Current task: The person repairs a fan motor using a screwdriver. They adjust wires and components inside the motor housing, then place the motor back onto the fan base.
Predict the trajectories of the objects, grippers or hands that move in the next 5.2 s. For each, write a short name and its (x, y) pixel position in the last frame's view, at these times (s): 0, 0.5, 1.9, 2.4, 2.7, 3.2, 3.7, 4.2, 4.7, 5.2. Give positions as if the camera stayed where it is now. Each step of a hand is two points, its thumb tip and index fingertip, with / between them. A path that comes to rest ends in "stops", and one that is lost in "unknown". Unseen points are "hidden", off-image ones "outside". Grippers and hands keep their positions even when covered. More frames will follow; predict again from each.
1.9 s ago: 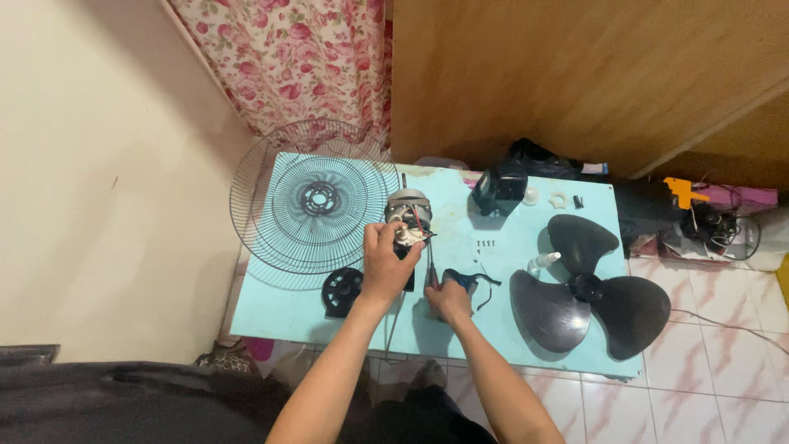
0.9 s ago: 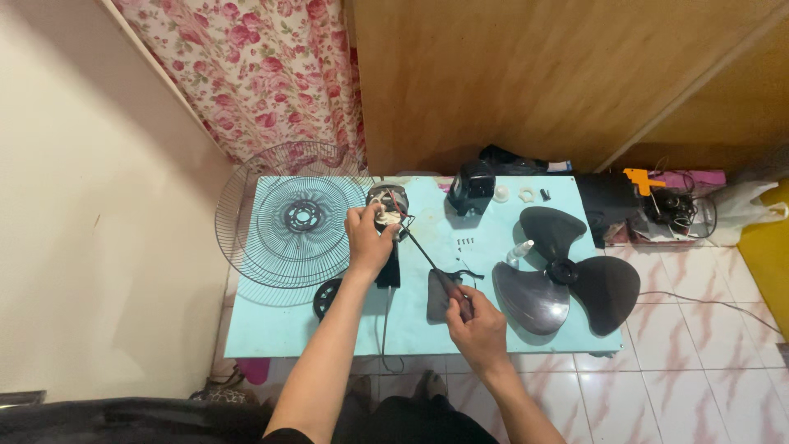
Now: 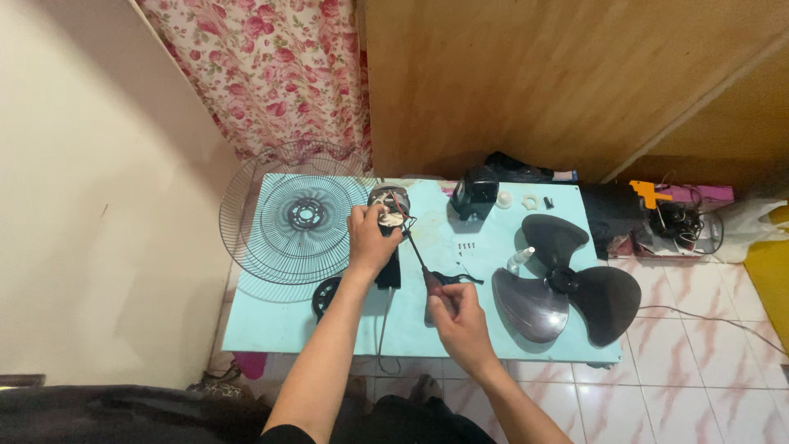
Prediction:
red-handled screwdriver: (428, 276) (427, 274) (424, 274) (407, 273) (405, 272) (408, 275) (406, 266) (405, 275) (405, 266) (406, 272)
right hand: (432, 299)/(443, 292) (429, 309)/(435, 305) (427, 308)/(432, 284) (405, 314)/(409, 306) (410, 313)/(406, 305) (397, 318)/(402, 304) (413, 309)/(410, 299) (397, 315)/(403, 304) (410, 309)/(407, 296) (404, 312)/(407, 303)

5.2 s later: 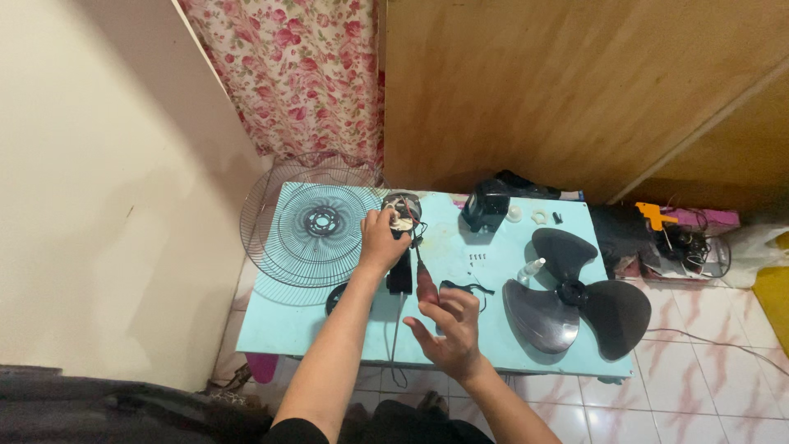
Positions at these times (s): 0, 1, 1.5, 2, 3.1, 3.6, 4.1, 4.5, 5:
red-handled screwdriver: (423, 274) (427, 275) (426, 273) (425, 274) (435, 283) (435, 289) (430, 304) stops
right hand: (419, 313)/(424, 303) (422, 307)/(434, 291) (428, 311)/(435, 295) (419, 312)/(433, 290) (432, 318)/(432, 296) (429, 324)/(423, 311) (426, 242)/(422, 248) stops

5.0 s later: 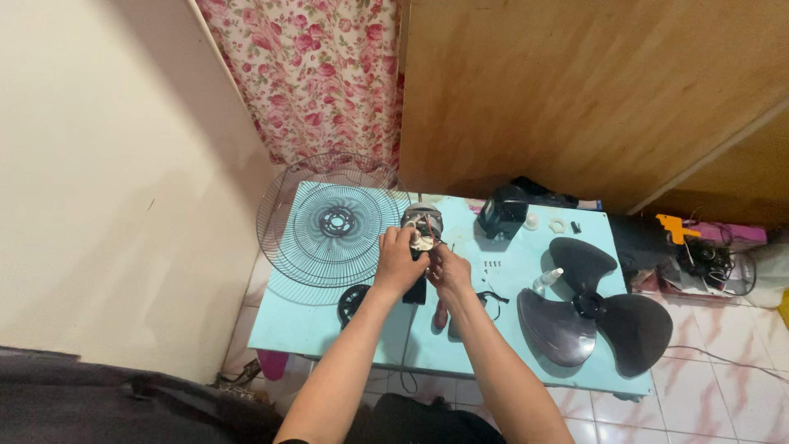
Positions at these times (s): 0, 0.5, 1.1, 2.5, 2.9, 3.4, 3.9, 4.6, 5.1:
red-handled screwdriver: (440, 311) (440, 311) (440, 311) (440, 311) (449, 300) (468, 301) (449, 287) (435, 282) (435, 285)
left hand: (424, 257)/(414, 233) (425, 258)/(415, 235) (423, 258)/(413, 237) (426, 257)/(416, 236) (427, 258)/(415, 239) (426, 266)/(414, 244) (428, 258)/(415, 233) (439, 224)/(427, 208) (439, 236)/(425, 228)
right hand: (436, 245)/(436, 251) (437, 245)/(436, 250) (442, 264)/(440, 266) (429, 313)/(443, 311) (442, 314)/(447, 311) (430, 308)/(443, 310) (405, 295)/(434, 290) (408, 282)/(434, 282) (415, 296)/(440, 296)

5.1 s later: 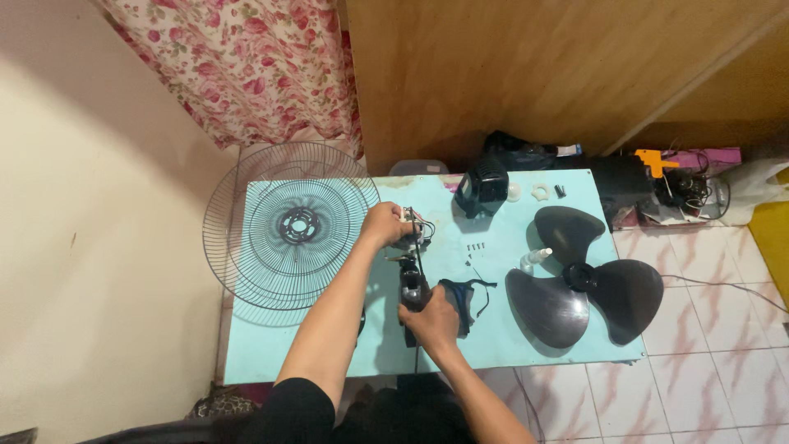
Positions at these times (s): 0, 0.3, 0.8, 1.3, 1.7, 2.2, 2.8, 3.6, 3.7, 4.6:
red-handled screwdriver: (420, 271) (418, 274) (409, 281) (470, 276) (479, 284) (444, 276) (440, 273) (419, 266) (417, 270) (415, 275)
left hand: (417, 230)/(400, 221) (416, 233)/(401, 222) (412, 246)/(399, 230) (410, 249)/(409, 229) (412, 263)/(408, 231) (401, 262)/(409, 234) stops
right hand: (400, 307)/(428, 300) (398, 310)/(427, 301) (394, 318)/(421, 310) (462, 302)/(477, 287) (477, 298)/(493, 290) (428, 287)/(444, 278) (419, 278)/(435, 270) (401, 285)/(400, 266) (394, 286)/(400, 265) (393, 296)/(404, 273)

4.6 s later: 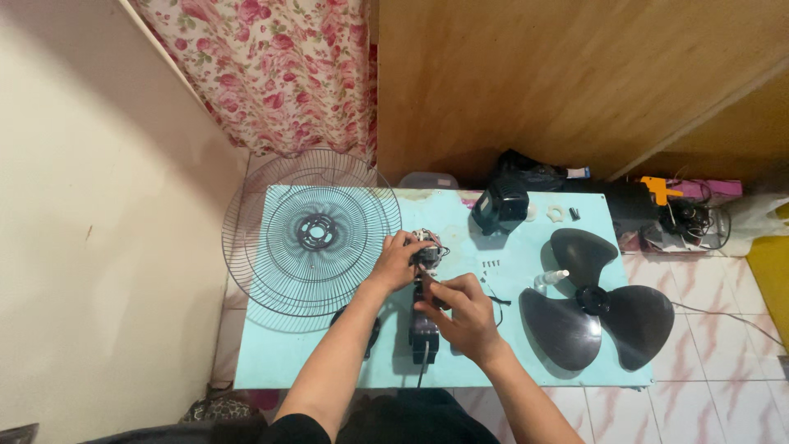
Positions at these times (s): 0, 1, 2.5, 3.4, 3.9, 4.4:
red-handled screwdriver: (430, 287) (442, 283) (444, 285) (440, 269) stops
left hand: (421, 270)/(430, 245) (422, 271)/(431, 245) (421, 265)/(424, 240) (405, 255)/(400, 245) (412, 257)/(407, 246) (414, 257)/(408, 248)
right hand: (419, 308)/(434, 286) (442, 310)/(453, 284) (438, 307)/(456, 278) (439, 286)/(447, 269) (434, 289)/(437, 274) (436, 291)/(435, 276)

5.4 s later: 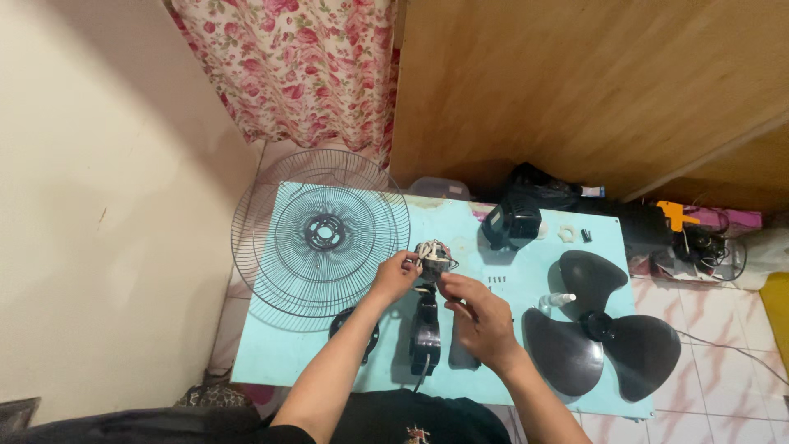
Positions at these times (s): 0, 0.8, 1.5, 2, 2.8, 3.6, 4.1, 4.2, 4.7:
red-handled screwdriver: (444, 284) (450, 281) (446, 273) (466, 251) (505, 302) (522, 293) (516, 296) (513, 294) (521, 302)
fan motor with black mounting base: (432, 264) (430, 263) (429, 258) (442, 261) (449, 265) (451, 272) (453, 271) (457, 273) (459, 278)
left hand: (420, 270)/(416, 258) (415, 272)/(418, 267) (429, 279)/(441, 260) (441, 276)/(444, 266) (449, 296)/(447, 280) (442, 281)/(434, 271) (443, 278)/(438, 266) (454, 284)/(446, 264) (501, 299)/(506, 287)
right hand: (449, 305)/(449, 289) (449, 294)/(460, 281) (448, 289)/(454, 278) (458, 282)/(468, 257) (523, 307)/(549, 300) (530, 298)/(554, 289) (515, 309)/(533, 290) (517, 305)/(525, 288) (527, 313)/(546, 290)

